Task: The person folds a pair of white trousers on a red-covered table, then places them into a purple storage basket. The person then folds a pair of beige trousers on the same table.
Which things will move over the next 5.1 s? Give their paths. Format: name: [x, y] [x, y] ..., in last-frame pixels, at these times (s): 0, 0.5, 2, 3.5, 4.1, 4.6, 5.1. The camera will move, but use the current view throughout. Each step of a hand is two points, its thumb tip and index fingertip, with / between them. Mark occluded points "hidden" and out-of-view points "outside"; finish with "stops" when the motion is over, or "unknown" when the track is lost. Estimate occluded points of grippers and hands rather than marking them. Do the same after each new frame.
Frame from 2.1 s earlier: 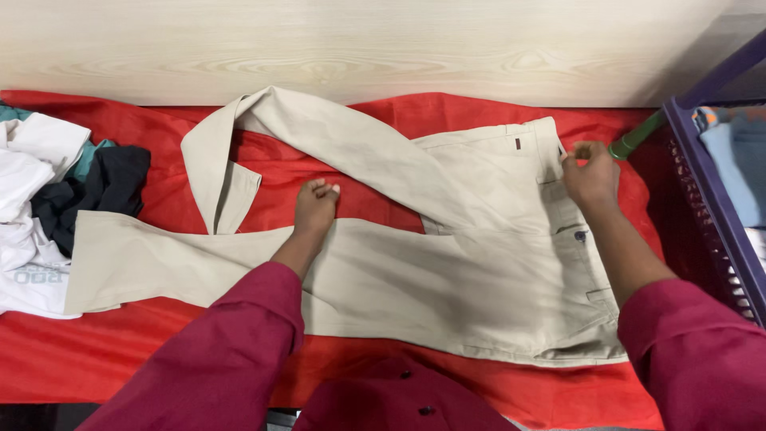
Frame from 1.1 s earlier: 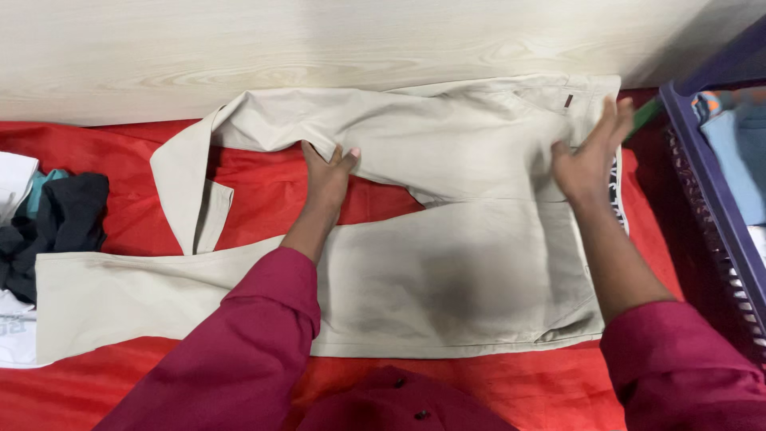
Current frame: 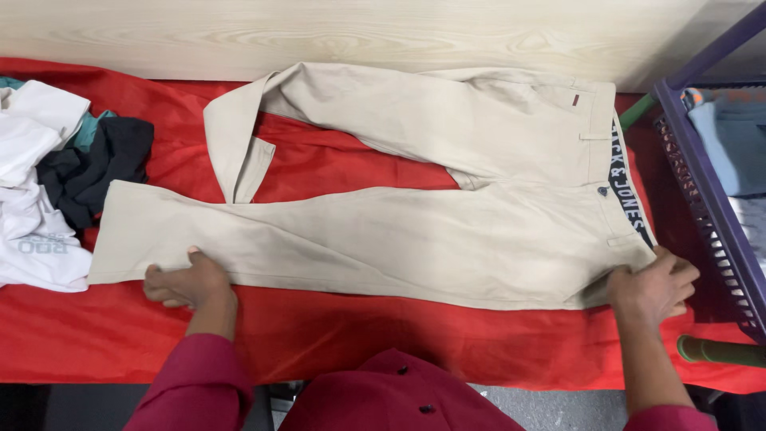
beige trousers: [419, 215] [412, 220] [421, 213] [406, 211] [392, 210] stops
left hand: [194, 251]/[152, 272] [71, 208]/[111, 207] [210, 227]/[202, 217] [171, 247]/[134, 230] [201, 259]/[170, 240] [79, 295]/[61, 323] [131, 284]/[84, 276]
right hand: [625, 271]/[658, 251] [532, 253]/[562, 225] [481, 184]/[476, 190] [510, 236]/[527, 212] [554, 247]/[578, 227] [552, 249]/[577, 231] [566, 242]/[589, 224]

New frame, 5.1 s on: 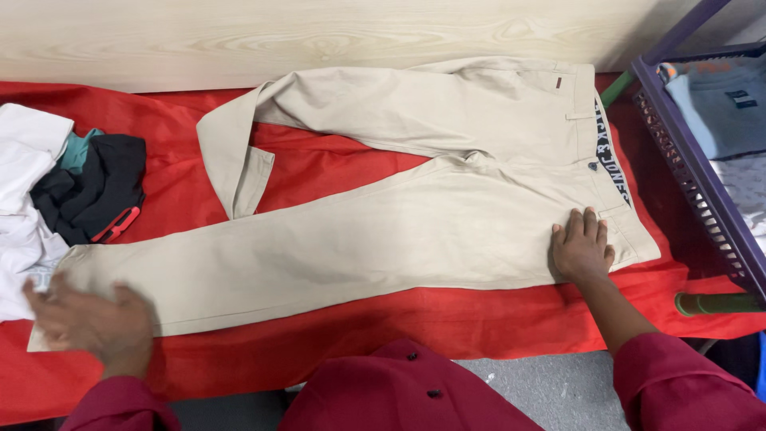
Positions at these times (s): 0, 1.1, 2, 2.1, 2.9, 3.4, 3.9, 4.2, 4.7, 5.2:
beige trousers: [395, 204] [397, 202] [396, 200] [396, 200] [391, 190] [389, 190] [392, 193] [393, 191] [407, 183] [397, 192]
left hand: [121, 291]/[70, 285] [327, 304]/[319, 258] [273, 272]/[262, 248] [274, 259]/[264, 241] [70, 89]/[76, 62] [236, 118]/[229, 97] [226, 69]/[226, 78] [225, 80]/[214, 77] [216, 100]/[218, 98] [258, 79]/[257, 79]
right hand: [556, 227]/[576, 209] [441, 255]/[440, 225] [548, 230]/[563, 212] [543, 220]/[550, 206] [493, 175]/[495, 166] [518, 113]/[521, 106] [524, 81]/[530, 63] [524, 77]/[529, 70] [552, 89]/[558, 88] [560, 164]/[587, 155]

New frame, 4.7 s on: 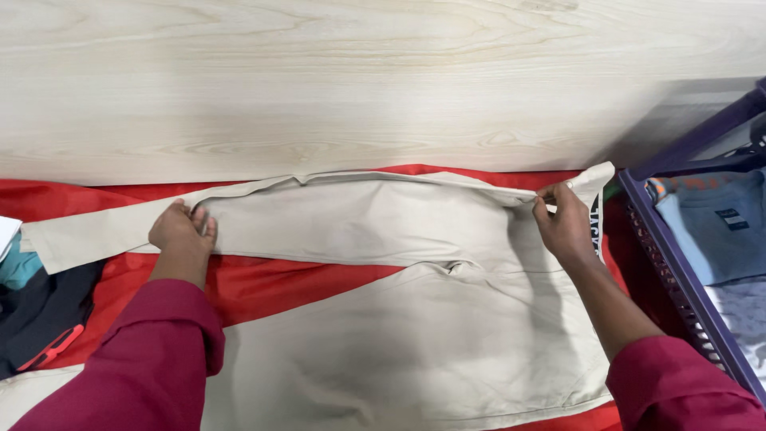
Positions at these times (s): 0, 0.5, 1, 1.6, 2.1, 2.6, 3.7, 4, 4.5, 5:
beige trousers: [389, 287] [379, 298] [383, 294] [379, 280] [368, 332] [374, 341] [369, 344] [374, 329] [373, 350] [378, 338]
left hand: [185, 204]/[189, 200] [231, 185]/[231, 182] [232, 179]/[235, 179] [170, 271]/[162, 249] [169, 414]/[136, 386] outside/[120, 400] [249, 343]/[246, 319] [377, 271]/[372, 252] [429, 258]/[413, 262] [429, 243]/[410, 249]
right hand: [535, 198]/[541, 196] [549, 272]/[576, 263] [559, 236]/[551, 234] [586, 250]/[580, 245] [592, 328]/[585, 318] [604, 352]/[592, 336] [606, 352]/[647, 329] [554, 318]/[579, 295] [587, 275]/[614, 269] [598, 271]/[628, 264]

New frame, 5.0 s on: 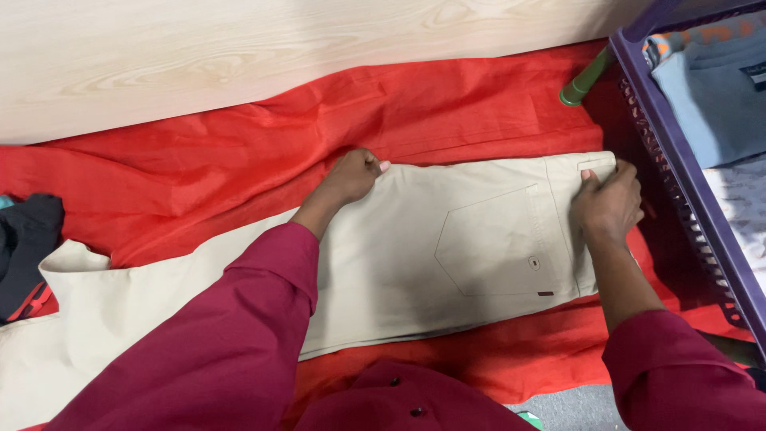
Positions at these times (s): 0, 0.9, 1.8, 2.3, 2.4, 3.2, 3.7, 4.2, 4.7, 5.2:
beige trousers: [353, 263] [357, 262] [348, 273] [343, 267] [335, 268] [337, 274] [320, 280] [304, 290] [290, 293] [285, 289]
left hand: [391, 161]/[376, 170] [367, 151]/[376, 136] [410, 241]/[409, 208] [315, 247]/[308, 223] [282, 243]/[266, 217] [112, 317]/[120, 267] [76, 312]/[65, 297] outside/[12, 281] outside [4, 334]/outside
right hand: [586, 175]/[622, 163] [494, 202]/[504, 176] [525, 211]/[554, 182] [423, 235]/[439, 200] [386, 254]/[396, 215] [237, 372]/[230, 344] [236, 367]/[231, 346] [229, 370]/[225, 354] [216, 362]/[213, 351] [218, 375]/[215, 358]

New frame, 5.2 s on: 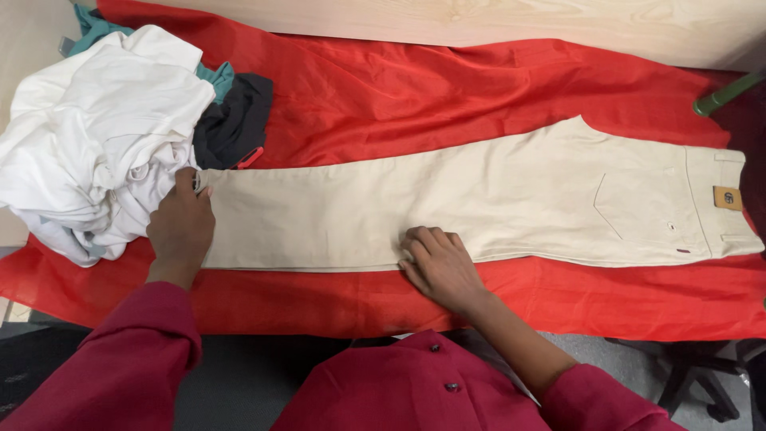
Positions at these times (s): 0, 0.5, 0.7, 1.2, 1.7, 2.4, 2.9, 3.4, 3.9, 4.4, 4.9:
beige trousers: [485, 200] [483, 201] [483, 200] [482, 206] [486, 203] [489, 199] [489, 204] [492, 205] [497, 206] [512, 212] [513, 208]
left hand: [211, 189]/[192, 174] [211, 186]/[195, 171] [211, 188]/[194, 172] [345, 218]/[322, 184] [361, 225]/[339, 190] [426, 214]/[405, 184] [448, 203]/[432, 177] [511, 152]/[502, 139] [514, 166]/[509, 147] [504, 183]/[527, 162] [535, 189]/[543, 164]
right hand: [408, 263]/[409, 247] [464, 254]/[461, 234] [483, 254]/[469, 230] [517, 224]/[511, 207] [579, 223]/[598, 204] [681, 226]/[703, 209] [692, 212]/[713, 194] [603, 150]/[602, 131] [586, 153]/[584, 141] [616, 193]/[587, 174] [596, 201]/[587, 171]

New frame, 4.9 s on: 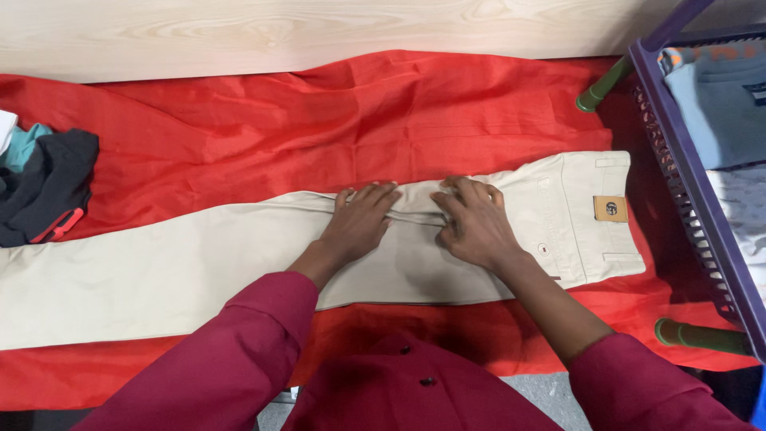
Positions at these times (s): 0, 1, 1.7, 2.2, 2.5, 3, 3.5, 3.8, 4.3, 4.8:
beige trousers: [353, 251] [342, 240] [340, 242] [344, 242] [344, 246] [346, 246] [348, 249] [345, 247] stops
left hand: [391, 221]/[399, 191] [311, 190]/[299, 199] [316, 182]/[305, 187] [331, 211]/[318, 175] [335, 213]/[326, 171] [316, 209]/[310, 187] [343, 200]/[359, 164] [416, 232]/[421, 195] [411, 233]/[410, 206] [360, 224]/[338, 182]
right hand: [449, 232]/[437, 198] [425, 157]/[435, 149] [421, 142]/[428, 128] [416, 164]/[438, 132] [421, 176]/[435, 135] [461, 181]/[438, 171] [457, 224]/[430, 205] [451, 239]/[429, 211] [398, 207]/[404, 177] [392, 222]/[417, 180]

